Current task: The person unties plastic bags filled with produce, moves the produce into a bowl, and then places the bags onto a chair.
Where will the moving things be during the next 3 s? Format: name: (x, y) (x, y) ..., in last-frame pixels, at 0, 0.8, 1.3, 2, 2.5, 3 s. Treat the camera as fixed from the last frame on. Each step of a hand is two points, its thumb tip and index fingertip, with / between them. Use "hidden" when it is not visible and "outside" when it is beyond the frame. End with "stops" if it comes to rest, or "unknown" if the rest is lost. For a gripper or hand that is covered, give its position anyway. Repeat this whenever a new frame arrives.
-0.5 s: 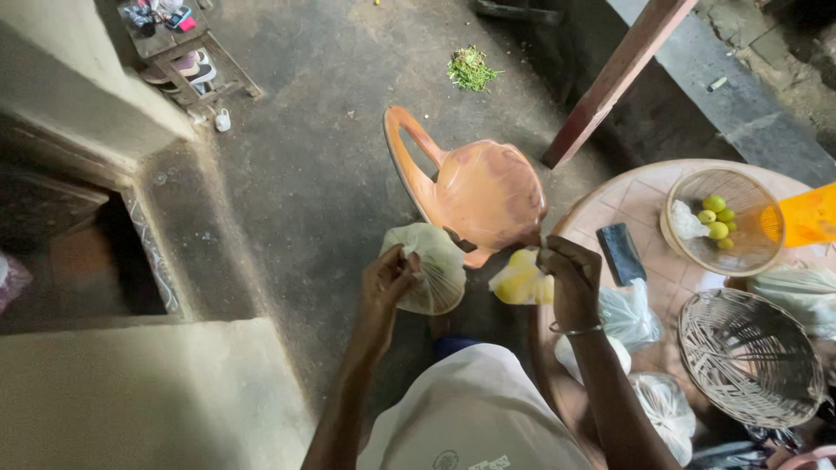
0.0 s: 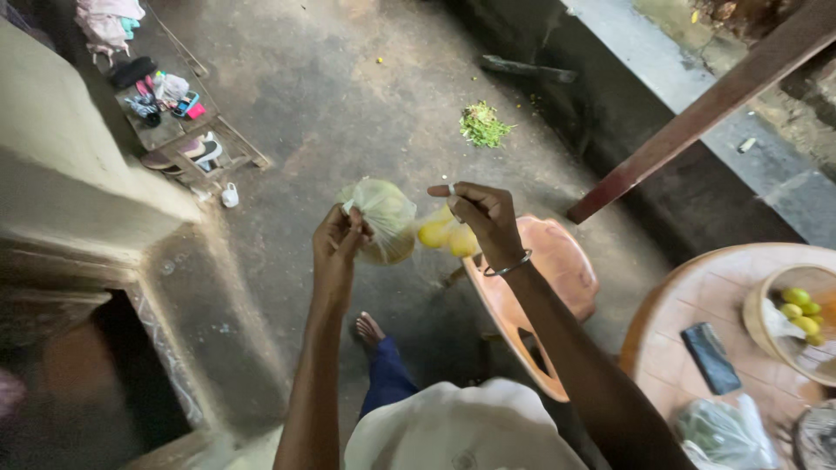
pale green plastic bag of produce: (381, 221) outside outside outside outside outside
clear plastic bag of yellow lemons: (447, 234) outside outside outside outside outside
left hand: (359, 214)/(364, 218) outside outside outside outside outside
right hand: (451, 204)/(436, 195) outside outside outside outside outside

